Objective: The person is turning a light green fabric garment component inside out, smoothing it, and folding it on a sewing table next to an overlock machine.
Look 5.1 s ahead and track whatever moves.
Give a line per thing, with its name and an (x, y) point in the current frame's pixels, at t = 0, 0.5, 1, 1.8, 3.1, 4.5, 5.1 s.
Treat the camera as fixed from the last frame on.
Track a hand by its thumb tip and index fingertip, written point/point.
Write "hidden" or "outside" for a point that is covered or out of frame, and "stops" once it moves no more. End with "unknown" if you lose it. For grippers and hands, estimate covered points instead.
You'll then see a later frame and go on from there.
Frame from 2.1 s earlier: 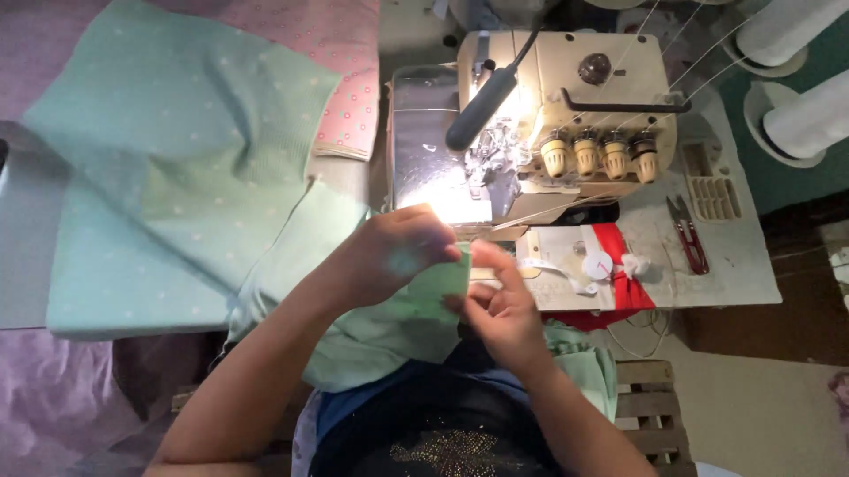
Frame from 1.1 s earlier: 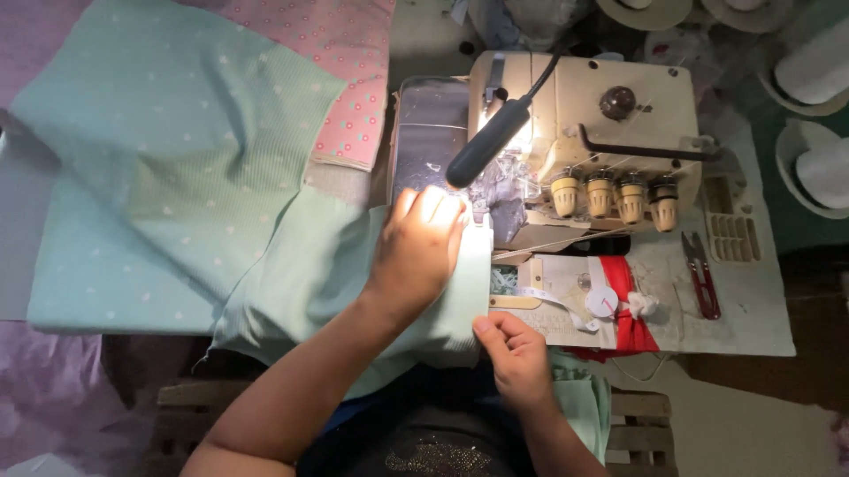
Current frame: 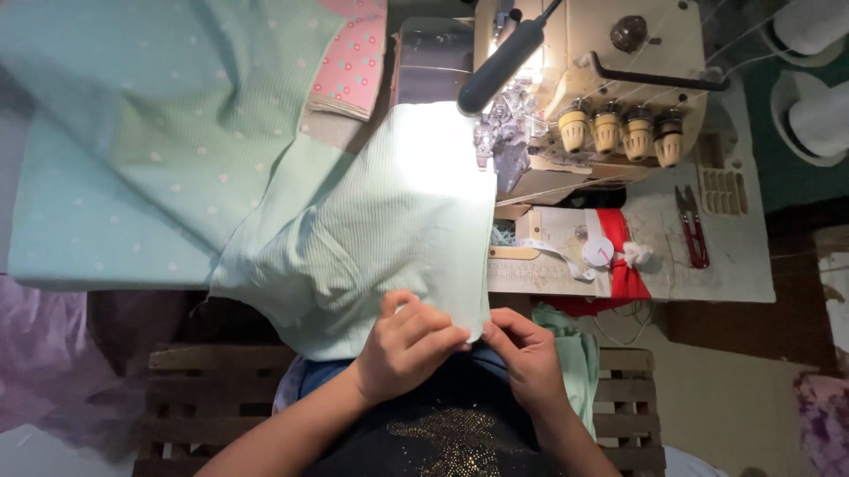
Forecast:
light green ribbed garment piece: (378, 232) (378, 226) (364, 178) (397, 268) (555, 429) outside hidden
left hand: (464, 339)/(464, 333) (437, 326)/(449, 316) (429, 262)/(453, 242) (485, 304)/(489, 265) (534, 459)/(526, 462) unknown
right hand: (483, 328)/(474, 327) (474, 342)/(468, 348) (476, 244)/(468, 251) (511, 214)/(508, 220) (683, 351)/(557, 328) (640, 473)/(636, 428) outside

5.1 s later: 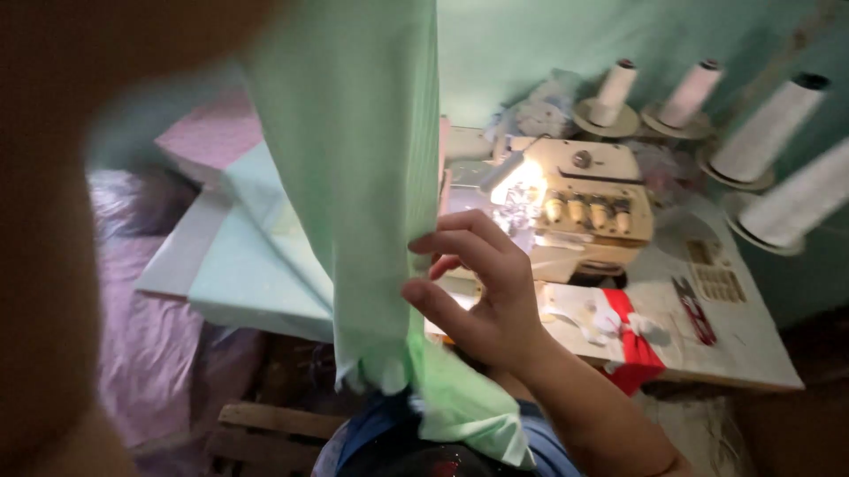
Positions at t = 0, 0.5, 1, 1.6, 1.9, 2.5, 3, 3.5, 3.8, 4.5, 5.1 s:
light green ribbed garment piece: (365, 199) (317, 233) (454, 332) (465, 319) (463, 306) (462, 261) (464, 282) (461, 277) (461, 274) (466, 250) (464, 267)
left hand: (392, 92)/(399, 96) (273, 72)/(306, 79) (479, 217)/(475, 215) (486, 238)/(493, 232) (488, 227)/(489, 215) (475, 148)/(473, 140) (400, 365)/(393, 358) (427, 368)/(414, 362) (417, 363)/(408, 347) (440, 239)/(419, 213) (461, 425)/(446, 398)
right hand: (408, 280)/(413, 245) (421, 300)/(430, 303) (486, 391)/(482, 380) (483, 404)/(478, 409) (486, 378)/(488, 389) (500, 284)/(495, 282) (481, 351)/(481, 352) (483, 341)/(480, 345) (490, 351)/(488, 351) (510, 253)/(519, 244) (482, 427)/(484, 417)

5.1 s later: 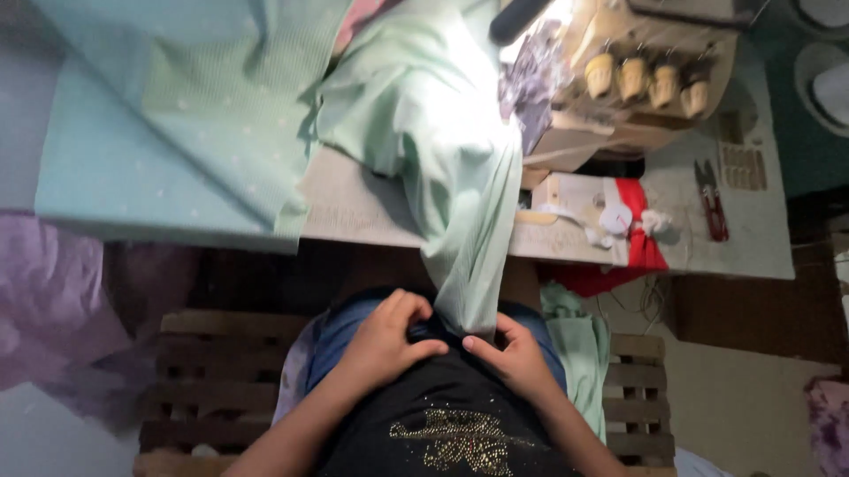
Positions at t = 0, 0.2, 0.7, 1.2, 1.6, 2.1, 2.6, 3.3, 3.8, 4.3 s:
light green ribbed garment piece: (444, 146) (450, 196) (446, 284) (484, 314) (481, 305) (470, 268) (449, 206) (448, 65) (452, 41) (388, 70)
left hand: (444, 346)/(426, 316) (434, 362)/(435, 344) (362, 384)/(347, 382) outside outside (448, 302)/(449, 262) (426, 243)/(382, 194) (486, 104)/(464, 56) (477, 0)/outside (425, 192)/(415, 143)
right hand: (466, 341)/(467, 327) (487, 372)/(490, 348) (491, 441)/(495, 428) outside/(490, 449) outside/(494, 439) outside (482, 426)/(481, 423) (484, 263)/(475, 255) (499, 152)/(494, 164) (487, 155)/(458, 159)

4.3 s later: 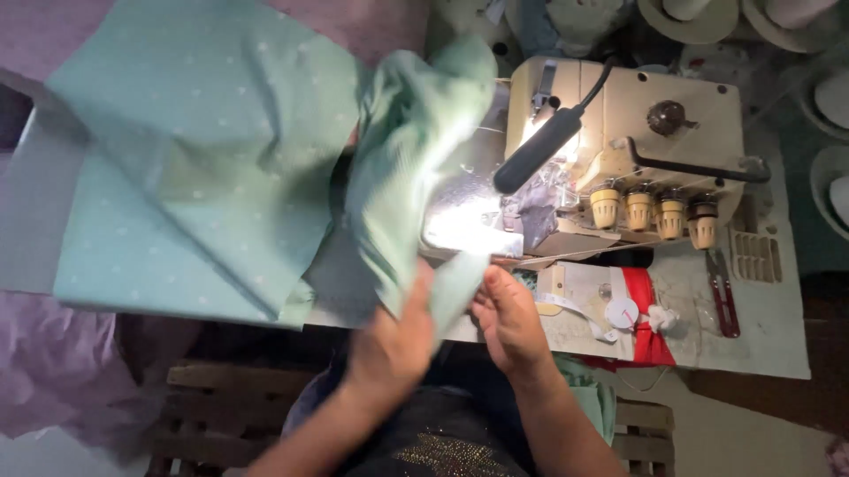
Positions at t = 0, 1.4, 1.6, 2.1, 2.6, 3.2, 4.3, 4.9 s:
light green ribbed garment piece: (398, 186) hidden (681, 444) hidden hidden hidden hidden hidden
light green dotted fabric panel: (212, 133) (201, 110) (203, 112) (202, 139) (102, 362) (370, 267) (364, 327) (361, 276)
light green dotted fabric panel: hidden hidden hidden (230, 123) (230, 123) (230, 123) hidden (396, 377)
left hand: (429, 308)/(421, 266) (337, 75)/(347, 79) (332, 70)/(339, 82) (103, 108)/(77, 82) outside (499, 270)/(510, 268) unknown
right hand: (493, 266)/(464, 265) outside/(663, 466) (606, 471)/(633, 419) (269, 284)/(296, 190) outside (471, 432)/(474, 435) (457, 451)/(498, 367) (512, 327)/(502, 312)

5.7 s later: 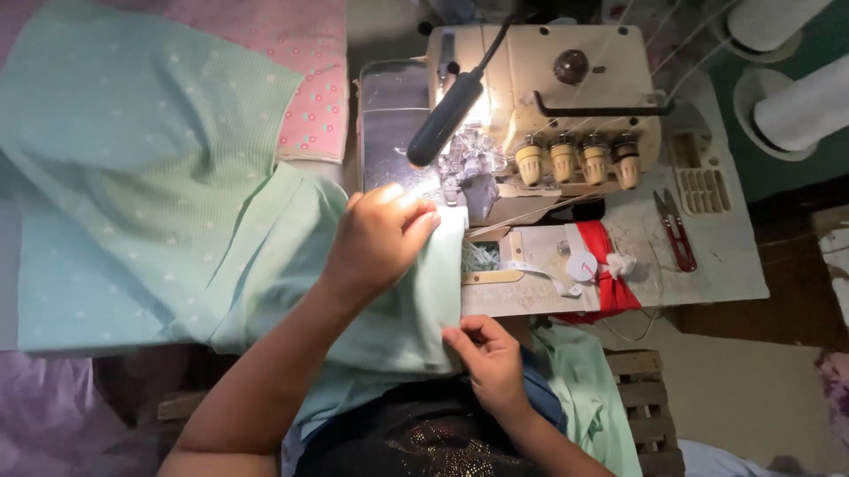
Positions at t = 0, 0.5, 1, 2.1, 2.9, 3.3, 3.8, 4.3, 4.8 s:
light green dotted fabric panel: (318, 278) (363, 294) (376, 303) (286, 289) (326, 279) (319, 276) (329, 274) (331, 269) (358, 277)
light green dotted fabric panel: (391, 325) (404, 294) (407, 296) (386, 304) (431, 303) (396, 303) (354, 290) (349, 288) (402, 283)
left hand: (433, 219)/(428, 219) (416, 158)/(413, 165) (408, 161)/(409, 169) (367, 186)/(359, 188) (447, 227)/(439, 213) (402, 184)/(396, 187) (444, 231)/(448, 212) (441, 229)/(439, 206) (409, 171)/(414, 151)
right hand: (449, 333)/(454, 332) (452, 283)/(457, 283) (438, 331)/(435, 327) (418, 263)/(409, 248) (488, 250)/(472, 268) (432, 270)/(421, 285) (446, 323)/(452, 341) (451, 301)/(444, 298) (429, 294)/(433, 303)

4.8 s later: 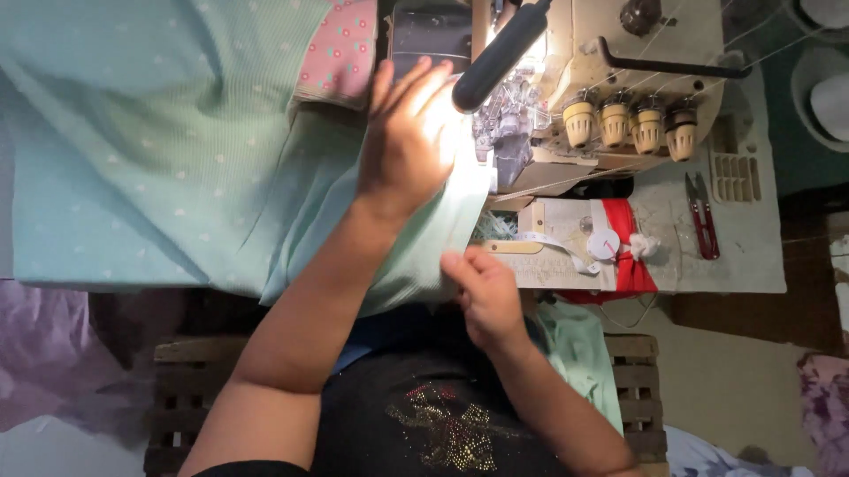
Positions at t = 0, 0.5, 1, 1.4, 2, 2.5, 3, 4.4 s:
light green dotted fabric panel: (378, 232) (379, 218) (372, 176) (344, 175) (360, 273) (468, 310) (405, 342) (348, 233)
light green dotted fabric panel: (418, 245) (406, 216) (398, 159) (356, 134) hidden hidden hidden hidden
left hand: (448, 119)/(455, 98) (409, 311)/(441, 302) (444, 248)/(461, 226) (448, 136)/(451, 129) (396, 240)/(380, 228) (452, 409)/(456, 406) (173, 177)/(148, 115) (473, 163)/(470, 154)
right hand: (449, 257)/(452, 267) (462, 331)/(458, 315) (473, 244)/(479, 221) (469, 205)/(471, 183) (454, 329)/(451, 311) (509, 387)/(506, 355) (635, 376)/(601, 322) (470, 277)/(474, 299)

